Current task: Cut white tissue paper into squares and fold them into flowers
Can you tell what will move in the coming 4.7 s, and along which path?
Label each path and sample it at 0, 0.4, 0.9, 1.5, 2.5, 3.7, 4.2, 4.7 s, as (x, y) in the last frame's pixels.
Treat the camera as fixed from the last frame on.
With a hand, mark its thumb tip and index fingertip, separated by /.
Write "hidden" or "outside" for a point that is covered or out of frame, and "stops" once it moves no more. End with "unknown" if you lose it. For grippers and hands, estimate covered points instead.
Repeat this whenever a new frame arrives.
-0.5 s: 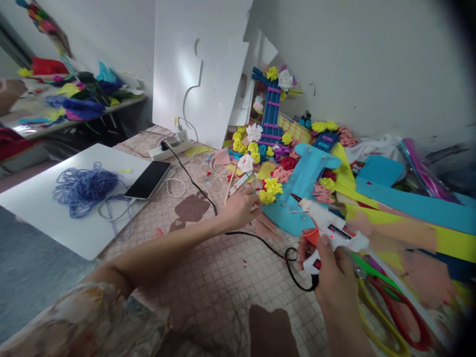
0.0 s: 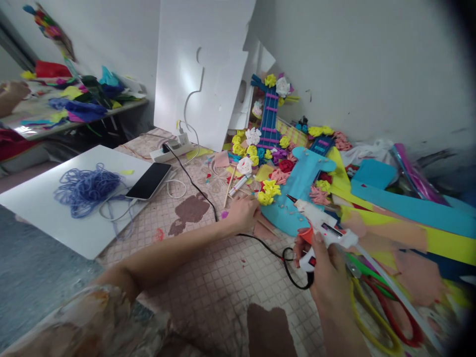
white hot glue gun: (321, 224) (319, 223) (288, 219) (288, 218) (230, 169) (210, 164) (226, 155) (241, 130)
black glue gun cord: (251, 237) (251, 237) (251, 237) (249, 233) (214, 233) hidden (199, 231) (183, 201)
left hand: (257, 212)/(257, 214) (245, 220)/(244, 224) (242, 223)/(241, 227) (241, 223)/(241, 226) (207, 219)/(204, 222) unknown
right hand: (314, 233)/(301, 238) (315, 233)/(302, 238) (279, 228)/(282, 239) (278, 227)/(283, 239) (223, 180)/(226, 187) (205, 170)/(209, 165) (218, 159)/(221, 162) (235, 138)/(238, 142)

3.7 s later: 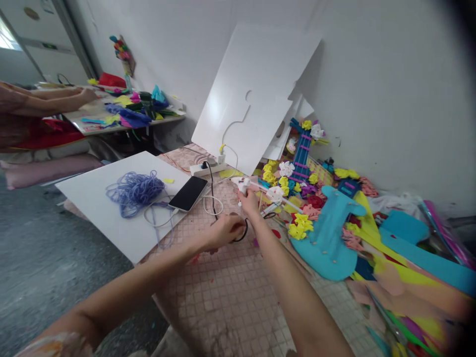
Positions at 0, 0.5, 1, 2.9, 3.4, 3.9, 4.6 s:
white hot glue gun: (243, 185) (265, 182) (288, 165) (294, 166) (308, 159) (312, 152) (332, 147)
black glue gun cord: hidden (232, 251) (222, 218) (240, 211) (238, 232) (238, 206) (243, 221)
right hand: (239, 190)/(242, 186) (256, 184)/(257, 187) (281, 171)/(282, 174) (279, 176)/(285, 173) (291, 172)/(298, 171) (295, 162)/(300, 164) (313, 160)/(320, 160)

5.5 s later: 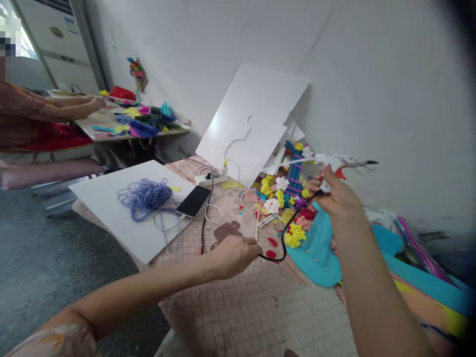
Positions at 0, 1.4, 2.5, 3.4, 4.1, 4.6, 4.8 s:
white hot glue gun: (336, 165) (254, 197) stops
black glue gun cord: (264, 257) (233, 253) hidden (229, 236) stops
red and yellow scissors: hidden hidden hidden hidden (406, 347) outside outside
left hand: (258, 257)/(260, 259) (226, 242)/(232, 248) unknown
right hand: (321, 163)/(322, 172) (248, 201)/(251, 200) (250, 203)/(253, 199) (250, 202)/(253, 196) (278, 247)/(274, 235) outside outside

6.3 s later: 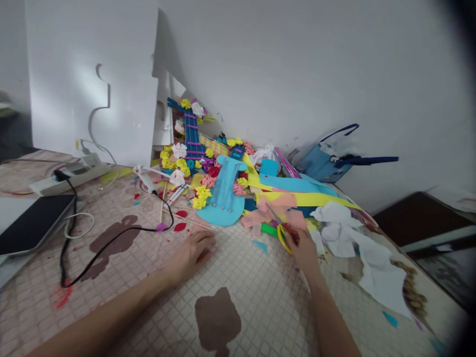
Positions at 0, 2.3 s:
red and yellow scissors: (283, 231) (273, 226)
left hand: (209, 252)/(216, 245) (264, 231)/(270, 243)
right hand: (287, 233)/(288, 228) (278, 243)/(272, 235)

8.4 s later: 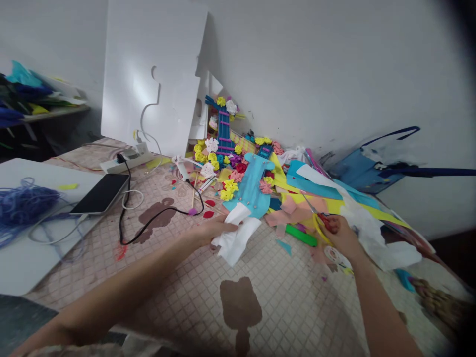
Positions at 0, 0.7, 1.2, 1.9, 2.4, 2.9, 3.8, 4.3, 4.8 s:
white tissue paper piece: (238, 236) (237, 234) (245, 249) stops
white tissue paper piece: (327, 185) (327, 185) (327, 182) (335, 202) (339, 213) (308, 227) (253, 217) (294, 213) hidden
large white tissue paper sheet: (383, 246) (383, 246) (383, 246) (383, 246) (383, 246) (383, 250) (383, 259) stops
left hand: (241, 230)/(240, 223) (241, 224)/(243, 221) (240, 229)/(239, 201) (321, 226)/(317, 183) (314, 218)/(316, 212) (304, 227)/(301, 227) (251, 214)/(249, 214) (232, 212)/(230, 210) (234, 226)/(234, 231)
right hand: (319, 226)/(327, 220) (258, 224)/(255, 224) (327, 179)/(321, 178) (351, 211)/(344, 203) unknown

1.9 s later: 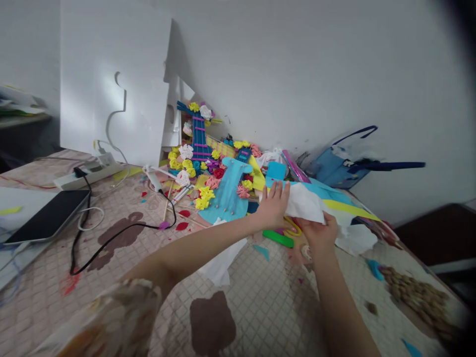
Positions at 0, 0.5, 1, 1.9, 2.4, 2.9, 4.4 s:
white tissue paper piece: (304, 203) (308, 215) (278, 232) (219, 229) (264, 219) hidden (217, 271)
large white tissue paper sheet: (356, 237) (356, 237) (355, 243) (353, 255) stops
left hand: (294, 229)/(288, 186) (287, 221)/(290, 214) (276, 232)/(275, 231) (220, 225)/(221, 223) (201, 224)/(201, 221) (205, 238)/(206, 243) (208, 258)/(213, 243)

